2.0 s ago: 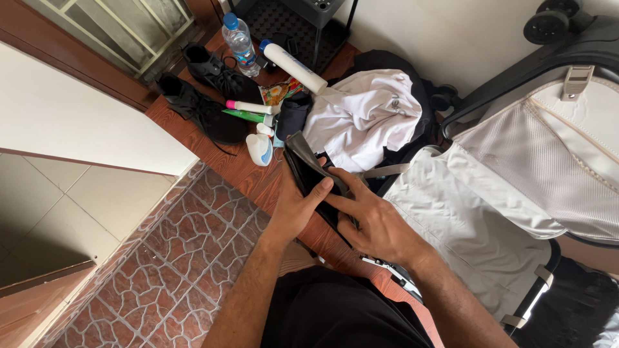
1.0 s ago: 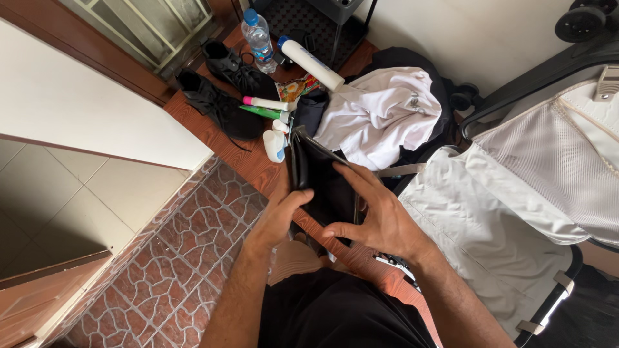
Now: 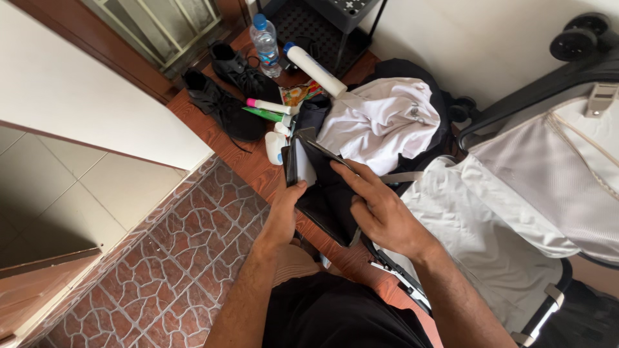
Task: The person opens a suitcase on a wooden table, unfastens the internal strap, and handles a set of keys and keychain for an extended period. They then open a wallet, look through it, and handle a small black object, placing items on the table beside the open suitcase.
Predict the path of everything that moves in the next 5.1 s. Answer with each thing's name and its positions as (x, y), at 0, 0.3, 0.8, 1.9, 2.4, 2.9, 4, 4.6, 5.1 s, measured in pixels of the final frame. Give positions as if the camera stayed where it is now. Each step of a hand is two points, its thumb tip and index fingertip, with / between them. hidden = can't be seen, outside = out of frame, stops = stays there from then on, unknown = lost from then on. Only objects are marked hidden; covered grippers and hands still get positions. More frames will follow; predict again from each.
dark leather wallet: (323, 189) (326, 189) (325, 189) (275, 151) (261, 130) (268, 124) (266, 132) (287, 146) (308, 155)
left hand: (301, 182)/(307, 165) (309, 176)/(295, 145) (315, 176)/(323, 153) (261, 150)/(266, 103) (244, 125)/(267, 102) (257, 124)/(273, 83) (260, 100)/(279, 94) (279, 119)/(297, 109) (297, 125)/(305, 114)
right hand: (360, 205)/(336, 163) (349, 200)/(339, 164) (327, 205)/(331, 164) (281, 135)/(279, 115) (272, 106)/(274, 92) (280, 83)/(288, 78) (247, 132)/(283, 93) (306, 151)/(288, 105) (330, 166)/(323, 126)

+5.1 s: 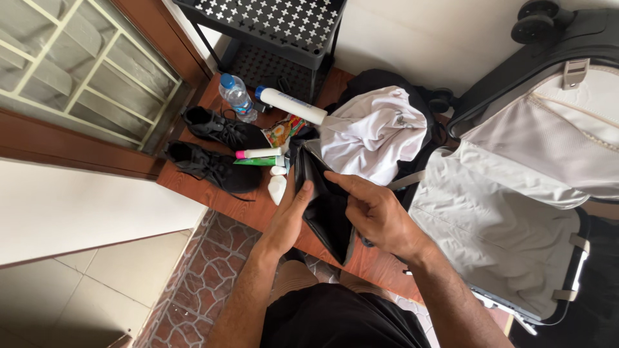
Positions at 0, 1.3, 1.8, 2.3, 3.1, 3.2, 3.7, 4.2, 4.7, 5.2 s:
dark leather wallet: (325, 203) (389, 222) (382, 214) (375, 209) (378, 180) (380, 184) (396, 205) (394, 208) (392, 219) (385, 199)
left hand: (305, 182)/(303, 159) (364, 208)/(348, 180) (357, 206)/(357, 188) (355, 202)/(372, 184) (369, 188)/(352, 163) (369, 189)/(356, 166) (382, 205)/(371, 190) (383, 215)/(365, 190) (390, 214)/(370, 186) (373, 206)/(354, 177)
right hand: (351, 208)/(330, 173) (397, 239)/(390, 198) (420, 223)/(391, 188) (406, 227)/(389, 201) (416, 201)/(401, 185) (407, 204)/(402, 187) (421, 193)/(424, 161) (421, 199)/(411, 178) (414, 205)/(403, 193) (414, 210)/(399, 188)

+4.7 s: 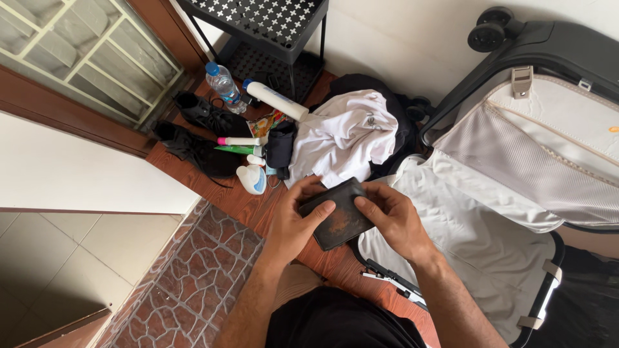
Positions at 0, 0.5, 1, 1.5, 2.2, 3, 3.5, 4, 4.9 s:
dark leather wallet: (338, 213) (333, 193) (332, 197) (334, 191) (339, 194) (339, 202) (337, 189) (335, 200) (331, 194)
left hand: (332, 205)/(322, 179) (318, 197)/(309, 169) (329, 202)/(322, 171) (328, 204)/(318, 178) (324, 202)/(321, 179) (326, 207)/(325, 186) (326, 204)/(302, 170) (319, 203)/(315, 179) (326, 205)/(315, 180)
right hand: (360, 201)/(355, 192) (358, 206)/(351, 186) (354, 207)/(354, 184) (361, 194)/(362, 177) (359, 204)/(359, 181) (349, 204)/(344, 182) (363, 188)/(358, 177) (346, 204)/(345, 188) (347, 191)/(348, 176)

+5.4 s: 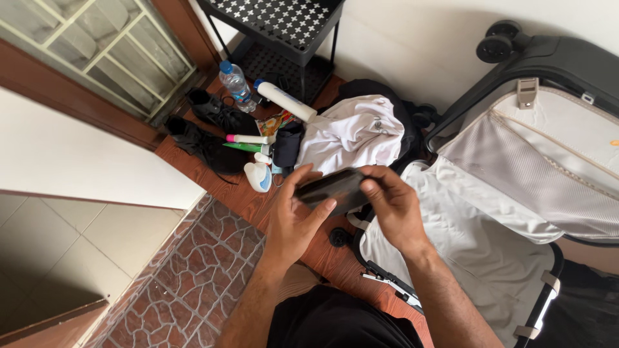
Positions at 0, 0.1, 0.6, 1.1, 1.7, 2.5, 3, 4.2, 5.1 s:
dark leather wallet: (334, 190) (341, 189) (341, 193) (336, 223) (334, 225) (362, 239) (427, 231) (533, 143) hidden
left hand: (332, 202)/(315, 169) (330, 200)/(315, 170) (328, 205)/(317, 175) (334, 235)/(325, 206) (323, 228)/(326, 205) (356, 247)/(355, 199) (418, 238)/(419, 211) (483, 143)/(495, 136) (409, 187)/(410, 165)
right hand: (364, 183)/(358, 173) (372, 182)/(365, 171) (355, 201)/(361, 188) (344, 224)/(342, 202) (336, 224)/(339, 199) (365, 243)/(369, 220) (425, 248)/(441, 214) (543, 155)/(555, 141) (541, 146)/(533, 133)

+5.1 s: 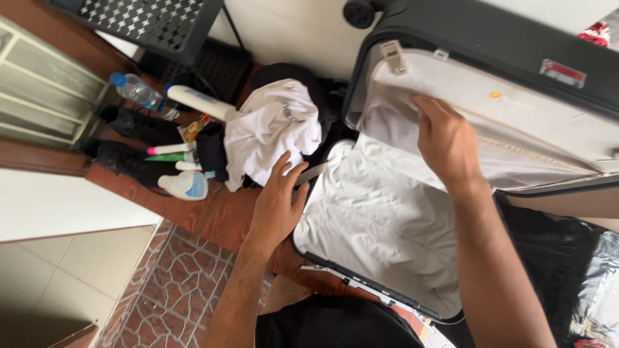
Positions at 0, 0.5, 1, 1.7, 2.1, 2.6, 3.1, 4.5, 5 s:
small black plug adapter: hidden hidden hidden hidden hidden hidden (208, 205) (211, 198) (249, 202)
left hand: (308, 185)/(304, 163) (227, 223)/(217, 200) (144, 261)/(139, 239) (123, 258)/(124, 236) (130, 238)/(130, 216) (129, 219)/(130, 199) (125, 222)/(129, 200) (195, 211)/(198, 180) (239, 211)/(244, 184)
right hand: (423, 115)/(414, 103) (301, 204)/(305, 174) (211, 235)/(211, 207) (182, 231)/(182, 209) (201, 211)/(198, 192) (217, 202)/(214, 179) (207, 217)/(213, 198) (234, 205)/(235, 190) (268, 206)/(269, 192)

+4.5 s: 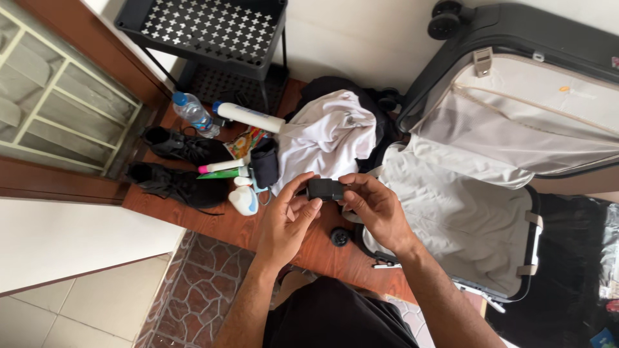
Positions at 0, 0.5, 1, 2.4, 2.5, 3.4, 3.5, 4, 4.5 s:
small black plug adapter: (325, 189) (362, 190) (384, 203) (409, 205) (412, 205) (393, 226) (387, 231) (350, 226) (302, 214)
left hand: (318, 201)/(313, 173) (360, 198)/(353, 175) (392, 218)/(374, 192) (410, 210)/(401, 198) (413, 208)/(403, 194) (397, 238)/(383, 221) (393, 240)/(380, 223) (353, 238)/(342, 223) (271, 197)/(263, 181)
right hand: (348, 195)/(341, 181) (384, 192)/(376, 180) (392, 197)/(384, 179) (412, 229)/(424, 197) (414, 230)/(428, 197) (400, 243)/(398, 220) (395, 248)/(391, 224) (355, 242)/(353, 220) (306, 227)/(304, 210)

